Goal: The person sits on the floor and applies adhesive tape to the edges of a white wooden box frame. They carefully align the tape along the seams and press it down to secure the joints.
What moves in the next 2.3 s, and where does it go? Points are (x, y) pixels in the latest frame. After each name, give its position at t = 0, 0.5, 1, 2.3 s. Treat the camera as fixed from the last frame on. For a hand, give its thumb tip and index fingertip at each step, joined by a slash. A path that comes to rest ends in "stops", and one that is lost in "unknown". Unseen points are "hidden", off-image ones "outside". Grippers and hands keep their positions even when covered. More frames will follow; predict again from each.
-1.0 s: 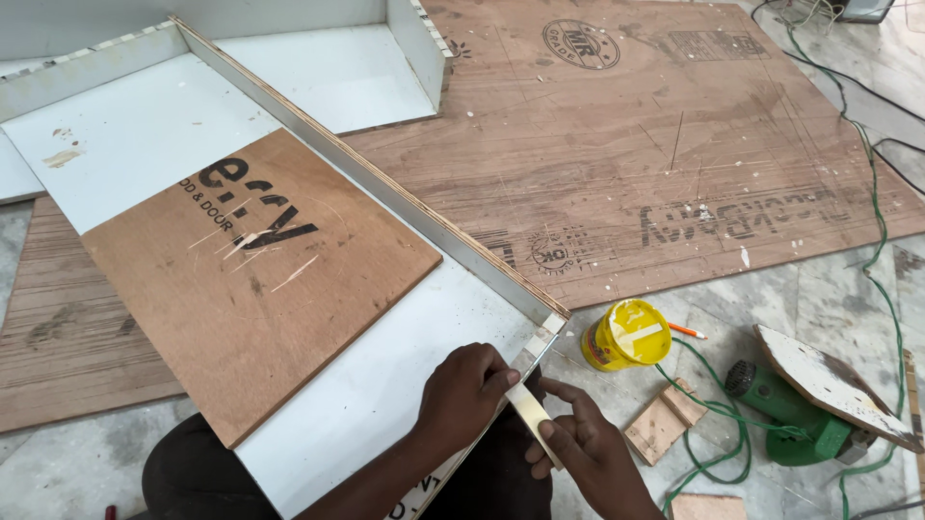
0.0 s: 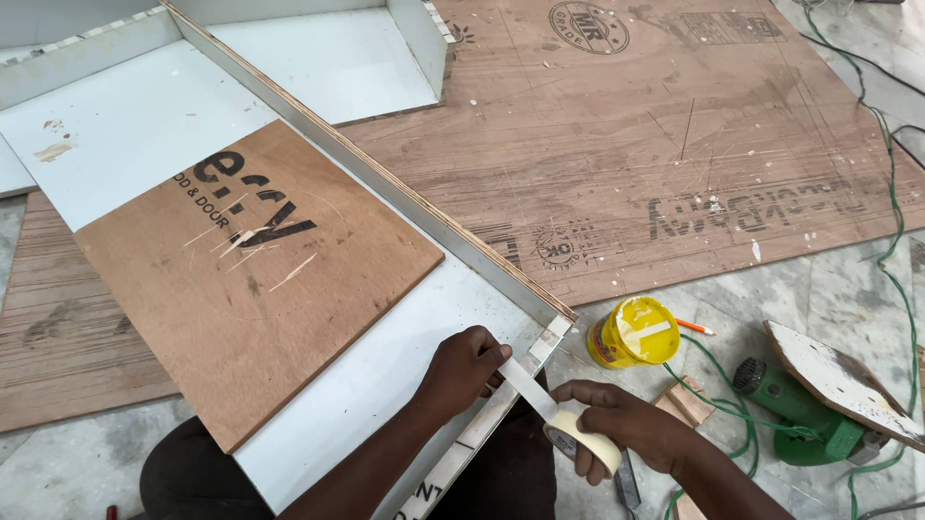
roll of masking tape: (582, 439) (575, 438) (573, 438) (561, 440)
left hand: (508, 349)/(499, 362) (508, 348)/(501, 361) (507, 348)/(500, 360) (501, 423)/(490, 388)
right hand: (580, 421)/(552, 405) (552, 390)/(554, 413) (550, 391)/(552, 414) (543, 396)/(546, 420)

